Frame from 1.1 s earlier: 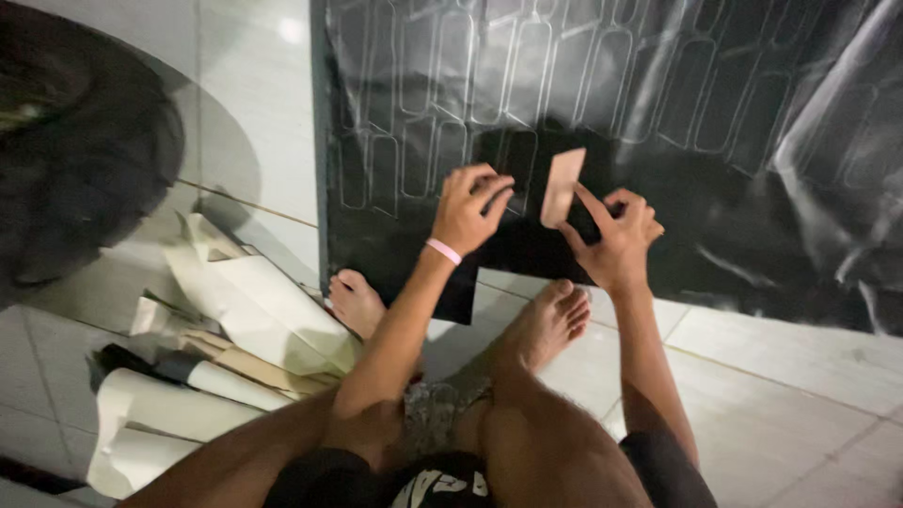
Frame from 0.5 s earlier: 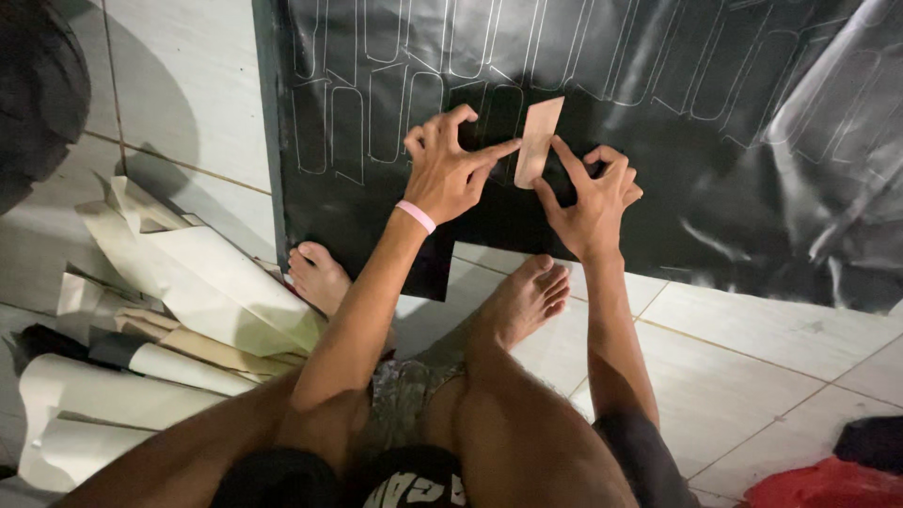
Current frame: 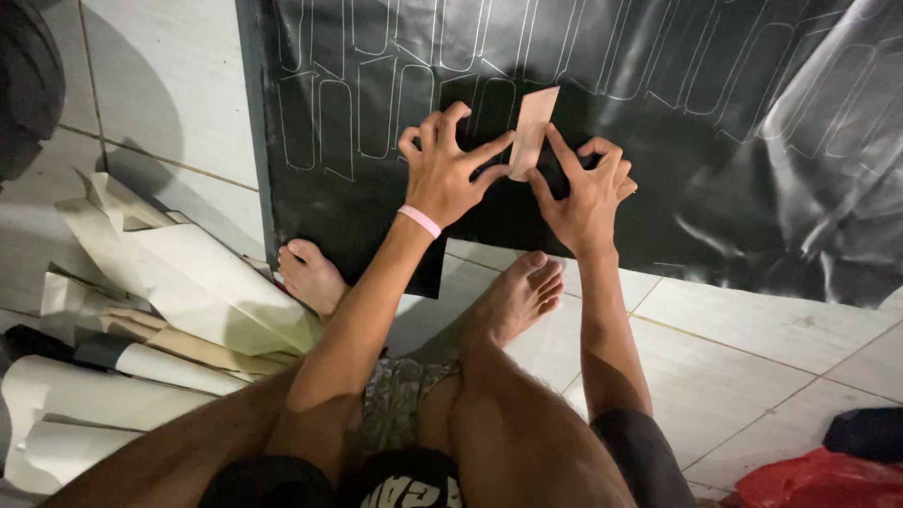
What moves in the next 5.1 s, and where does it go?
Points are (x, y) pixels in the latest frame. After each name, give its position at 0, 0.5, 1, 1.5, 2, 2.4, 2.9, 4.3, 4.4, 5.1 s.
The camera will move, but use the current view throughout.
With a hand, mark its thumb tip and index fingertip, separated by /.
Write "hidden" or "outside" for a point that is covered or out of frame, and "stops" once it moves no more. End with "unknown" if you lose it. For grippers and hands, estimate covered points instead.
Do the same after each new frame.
tan cardboard pattern template: (532, 134) (538, 129) (539, 129) (536, 117) (536, 129) (575, 136) (565, 141) (564, 135) (566, 135) (569, 141)
thin marking pen: hidden hidden hidden (579, 80) (522, 188) hidden hidden hidden hidden hidden
left hand: (505, 169)/(511, 141) (530, 164)/(549, 124) (523, 166)/(547, 143) (542, 150)/(545, 131) (524, 147)/(529, 131) (563, 156)/(565, 150) (526, 161)/(546, 137) (556, 165)/(581, 132) (570, 166)/(578, 132) (562, 142)/(569, 120)
right hand: (529, 180)/(549, 134) (604, 139)/(592, 116) (542, 158)/(534, 147) (615, 102)/(599, 94) (556, 212)/(536, 196) (629, 185)/(619, 182) (562, 197)/(580, 157) (619, 125)/(599, 121) (632, 118)/(617, 111) (606, 218)/(594, 210)

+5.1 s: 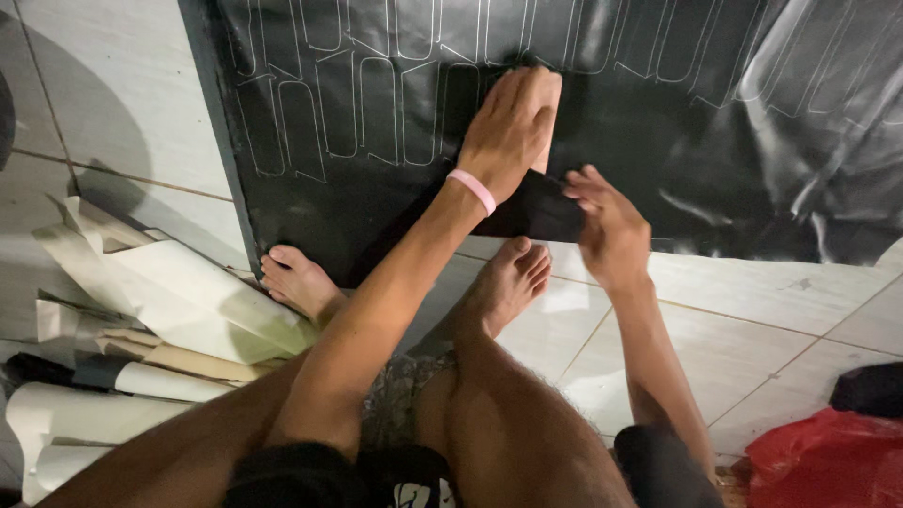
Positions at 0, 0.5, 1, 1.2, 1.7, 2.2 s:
tan cardboard pattern template: (546, 121) (587, 137) (576, 126) stops
left hand: (538, 123)/(544, 100) (570, 187)/(560, 173) (533, 153)/(558, 128) (533, 151)/(559, 125) (562, 158)/(583, 124) (563, 161)/(587, 130)
right hand: (589, 198)/(575, 191) (571, 188)/(605, 140) (563, 179)/(593, 127) (563, 177)/(593, 125) (651, 122)/(648, 110) (608, 131)/(595, 124)

